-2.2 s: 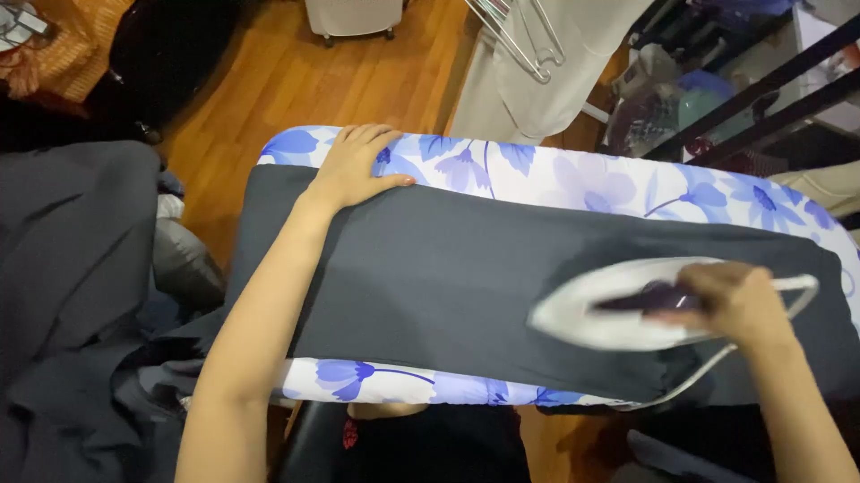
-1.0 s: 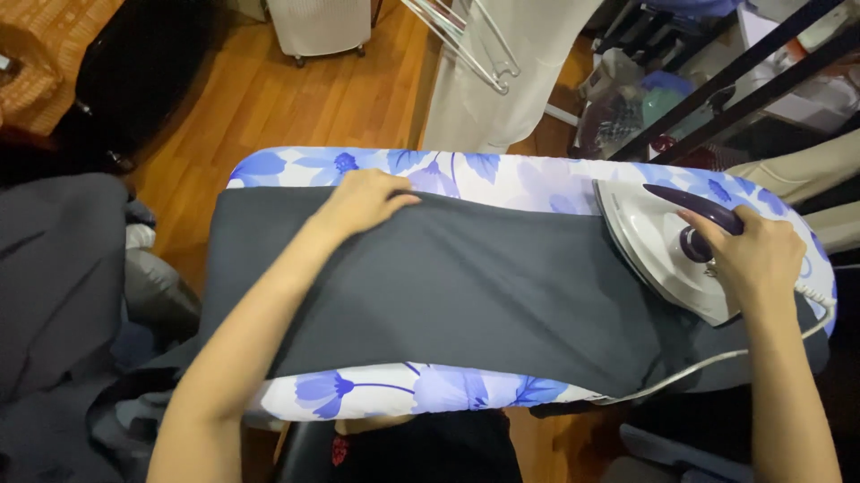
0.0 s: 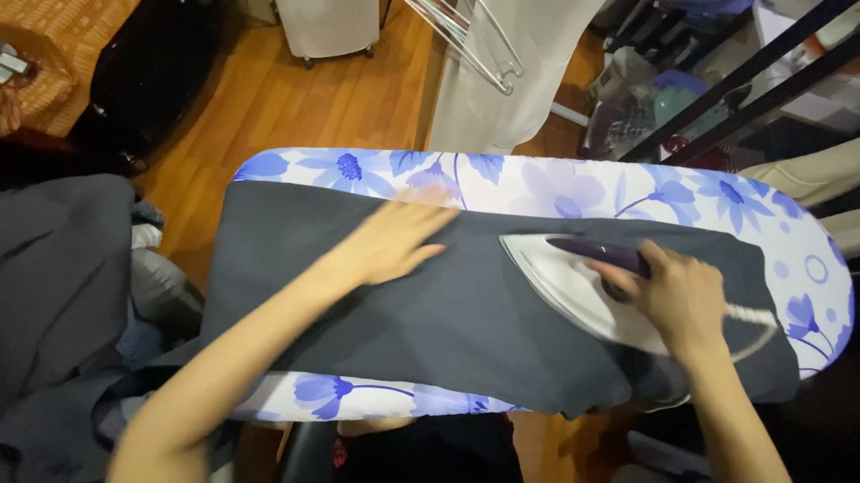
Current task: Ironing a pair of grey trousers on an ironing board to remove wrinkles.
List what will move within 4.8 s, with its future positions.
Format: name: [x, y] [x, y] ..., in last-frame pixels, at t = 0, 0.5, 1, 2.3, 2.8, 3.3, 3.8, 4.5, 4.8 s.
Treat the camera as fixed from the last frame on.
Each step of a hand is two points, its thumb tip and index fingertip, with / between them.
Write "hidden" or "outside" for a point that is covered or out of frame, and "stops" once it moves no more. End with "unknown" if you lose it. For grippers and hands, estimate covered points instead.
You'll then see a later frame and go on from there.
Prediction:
white and purple steam iron: [598, 286] [598, 346] [618, 301] [539, 220] [518, 252] [515, 355] [508, 303] [621, 278] [591, 271]
grey trousers: [484, 306] [484, 306] [484, 306] [484, 306] [484, 306] [484, 306] [484, 306] [508, 291] [499, 287]
left hand: [441, 249]/[457, 210] [460, 233]/[476, 198] [456, 231]/[473, 197] [410, 167]/[427, 163] [433, 210]/[433, 201] [438, 207]/[426, 207] [435, 202]/[425, 200] [411, 170]/[397, 164] [376, 173]/[361, 166]
right hand: [593, 270]/[651, 284] [615, 359]/[648, 334] [637, 296]/[658, 284] [530, 192]/[584, 195] [515, 245]/[563, 225] [510, 409]/[561, 356] [506, 321]/[554, 302] [656, 254]/[654, 251] [742, 253]/[713, 241]

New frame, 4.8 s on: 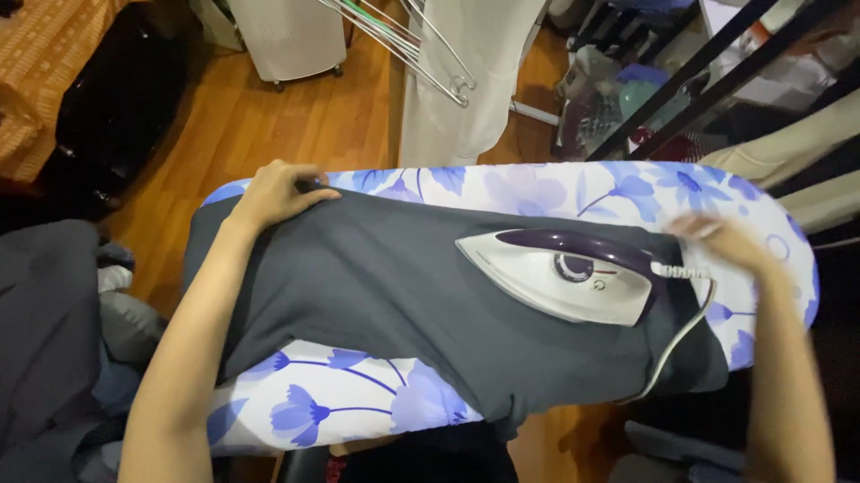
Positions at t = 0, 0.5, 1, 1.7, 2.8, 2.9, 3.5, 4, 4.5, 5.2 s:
white and purple steam iron: [564, 272] [564, 272] [564, 272] [516, 223] [537, 214] [529, 233] [511, 238] [489, 247] [485, 247] [540, 262]
grey trousers: [464, 295] [463, 290] [464, 267] [454, 300] stops
left hand: [338, 195]/[323, 190] [333, 197]/[321, 192] [312, 181]/[301, 180] [405, 241]/[399, 191] [344, 201]/[312, 173] stops
right hand: [701, 239]/[674, 229] [623, 193]/[646, 193] [600, 159]/[620, 161] [497, 206]/[546, 194] [542, 164]/[568, 187] [540, 197]/[566, 207] [539, 193]/[559, 212] [511, 205]/[531, 220] [511, 199]/[530, 221] [577, 223]/[573, 231]

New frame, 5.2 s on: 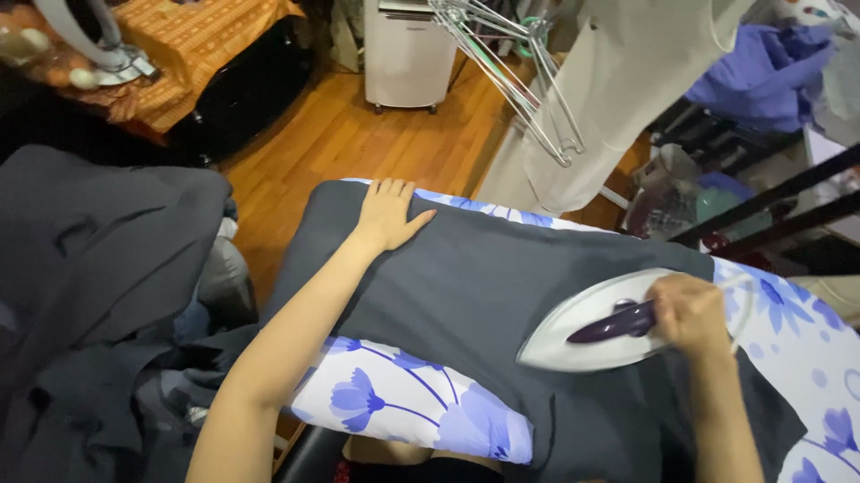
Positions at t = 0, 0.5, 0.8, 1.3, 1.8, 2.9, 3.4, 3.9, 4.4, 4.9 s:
white and purple steam iron: [605, 323] [642, 316] [656, 275] [667, 310] [725, 255] [746, 321] [792, 326] [709, 324] [603, 321] [592, 298]
right hand: [661, 294]/[651, 302] [710, 288]/[705, 306] [722, 243]/[712, 269] [739, 281]/[727, 293] [817, 222]/[797, 267] [839, 292]/[827, 306] outside unknown

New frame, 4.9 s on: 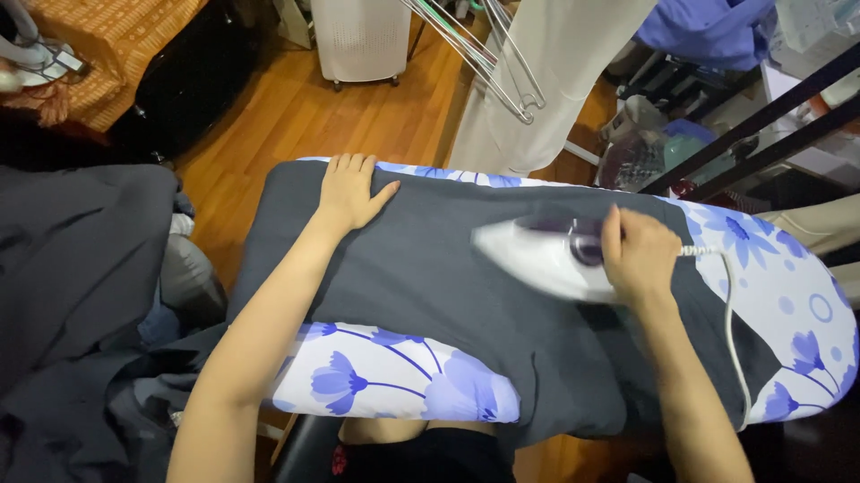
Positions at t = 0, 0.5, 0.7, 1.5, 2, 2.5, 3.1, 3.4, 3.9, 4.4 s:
white and purple steam iron: [562, 255] [537, 281] [538, 221] [504, 252] [532, 227] [559, 243] [528, 243] [515, 223] [511, 264] [515, 218]
left hand: [400, 182]/[374, 162] [400, 184]/[375, 163] [398, 182]/[376, 162] [383, 175]/[377, 163] stops
right hand: [617, 212]/[620, 243] [586, 240]/[590, 258] [594, 180]/[597, 208] [554, 204]/[566, 228] [590, 186]/[594, 213] [620, 202]/[627, 230] [581, 194]/[587, 215] [558, 174]/[568, 200] [558, 215]/[570, 236] [560, 168]/[569, 193]

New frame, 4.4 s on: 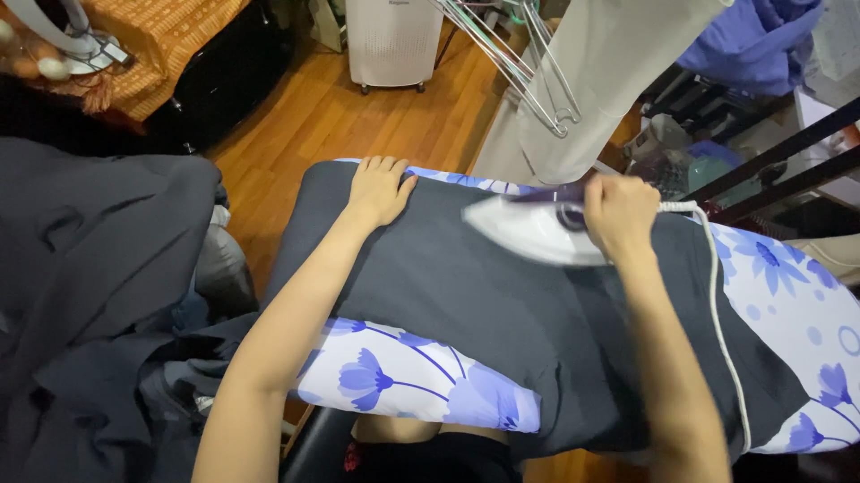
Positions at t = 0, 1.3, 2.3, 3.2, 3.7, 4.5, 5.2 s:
white and purple steam iron: [548, 225] [587, 268] outside outside stops
grey trousers: [527, 303] [527, 303] [573, 285] [551, 302] [536, 327] [507, 320] [516, 321]
left hand: [415, 177]/[407, 165] [411, 174]/[410, 165] [420, 180]/[412, 177] [382, 205]/[372, 205] [196, 416]/[198, 406] [475, 187]/[457, 180] [478, 228]/[486, 193]
right hand: [593, 180]/[600, 205] [637, 231]/[644, 249] outside [770, 381]/[769, 401] [693, 263]/[702, 265] [644, 225]/[653, 226] unknown

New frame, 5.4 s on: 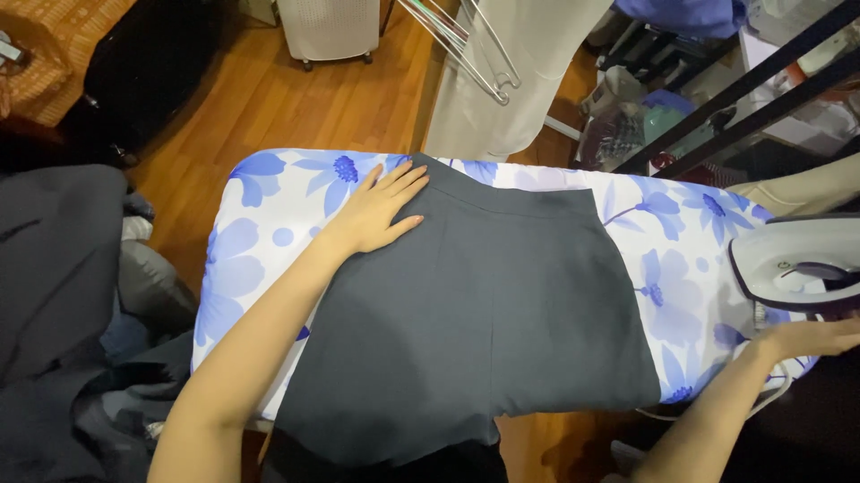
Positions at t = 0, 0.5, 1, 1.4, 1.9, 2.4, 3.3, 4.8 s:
white and purple steam iron: [800, 263] [800, 263] [800, 263] [800, 263] [800, 263] [800, 263] [575, 284] [615, 209]
left hand: [422, 218]/[427, 178] [425, 217]/[430, 180] [425, 218]/[432, 180] [424, 217]/[431, 179] [431, 206]/[443, 169] [432, 208]/[443, 172] [431, 208]/[440, 172] [427, 202]/[436, 166]
right hand: outside [596, 233]/[613, 234] [753, 391]/[775, 403] [723, 368]/[701, 361] [684, 425]/[711, 400] [810, 355]/outside [623, 260]/[627, 280] [691, 146]/[673, 197]

